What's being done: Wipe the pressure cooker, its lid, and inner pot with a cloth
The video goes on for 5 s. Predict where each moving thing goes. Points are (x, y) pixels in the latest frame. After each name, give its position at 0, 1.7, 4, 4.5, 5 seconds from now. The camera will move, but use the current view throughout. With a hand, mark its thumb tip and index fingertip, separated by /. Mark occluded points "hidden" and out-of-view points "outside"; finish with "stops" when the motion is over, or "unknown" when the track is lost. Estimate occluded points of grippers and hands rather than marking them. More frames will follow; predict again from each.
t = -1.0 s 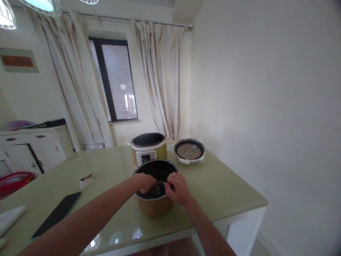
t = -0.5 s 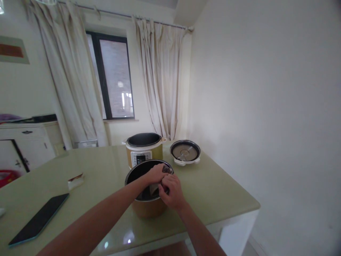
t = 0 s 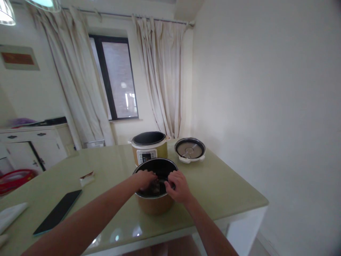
copper-colored inner pot with black lining: (156, 186) (170, 185) (171, 185) stops
cream cloth with dark pattern: (154, 188) (169, 188) (169, 174) (173, 189) (171, 178)
left hand: (147, 189)/(157, 181) (157, 164)/(159, 163) (157, 162)/(160, 164) stops
right hand: (165, 182)/(172, 187) (162, 192)/(158, 188) (162, 181)/(161, 182) (164, 189)/(163, 188) unknown

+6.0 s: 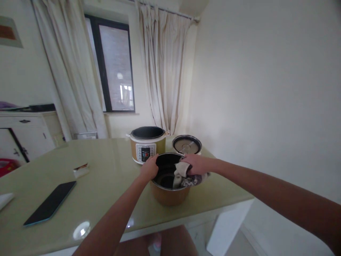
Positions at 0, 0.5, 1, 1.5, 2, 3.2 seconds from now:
copper-colored inner pot with black lining: (171, 180) (173, 181) (173, 180) (173, 182) (168, 174) (161, 176)
cream cloth with dark pattern: (188, 176) (167, 157) (188, 171) (174, 164) (180, 162) (181, 170)
left hand: (154, 165)/(158, 154) (155, 165)/(159, 154) (154, 166)/(158, 154) (156, 162)/(163, 153) (188, 185)/(181, 185) (183, 184)/(176, 185)
right hand: (187, 171)/(183, 168) (166, 156)/(160, 155) (185, 171)/(182, 161) (176, 159)/(172, 155) (180, 157)/(178, 152) (178, 160)/(177, 155)

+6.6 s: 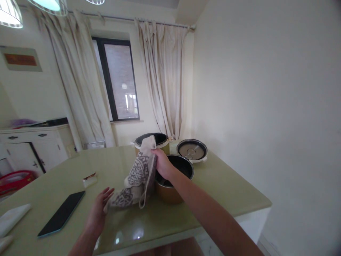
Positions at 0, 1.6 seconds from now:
cream cloth with dark pattern: (136, 178) (119, 199)
left hand: (110, 191)/(113, 187) (113, 183)/(107, 187)
right hand: (150, 148)/(146, 149) (153, 160)/(149, 156)

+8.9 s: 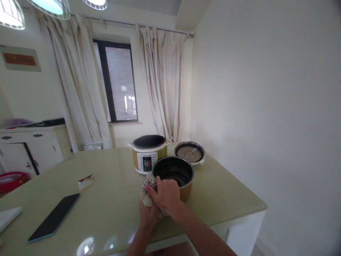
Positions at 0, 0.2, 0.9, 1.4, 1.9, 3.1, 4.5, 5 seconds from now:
copper-colored inner pot with black lining: (173, 181) (173, 181) (171, 182) (174, 186) (172, 180) (175, 177) (170, 181) (173, 189)
cream cloth with dark pattern: (149, 192) (148, 192) (149, 193) (150, 193) (156, 193) (167, 200) (188, 200) (195, 175)
right hand: (146, 186)/(158, 184) (150, 199)/(156, 181) (149, 187)/(157, 188) (171, 194)/(178, 197) (154, 188)/(160, 181) (159, 192)/(162, 178) (172, 208)/(190, 192) (187, 167)/(183, 163)

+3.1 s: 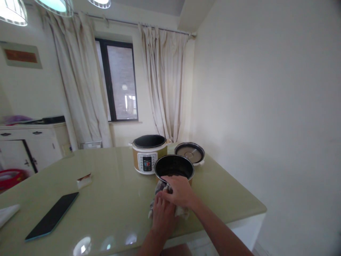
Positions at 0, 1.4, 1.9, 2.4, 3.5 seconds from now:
copper-colored inner pot with black lining: (175, 178) (170, 182) (173, 190) stops
cream cloth with dark pattern: (166, 201) (188, 202) (195, 177) hidden hidden
left hand: (177, 209)/(175, 194) (182, 196)/(175, 195) (174, 205)/(164, 208) (181, 200)/(172, 205) (181, 202)/(171, 203)
right hand: (158, 193)/(162, 179) (172, 210)/(190, 194) (187, 169)/(183, 164) unknown

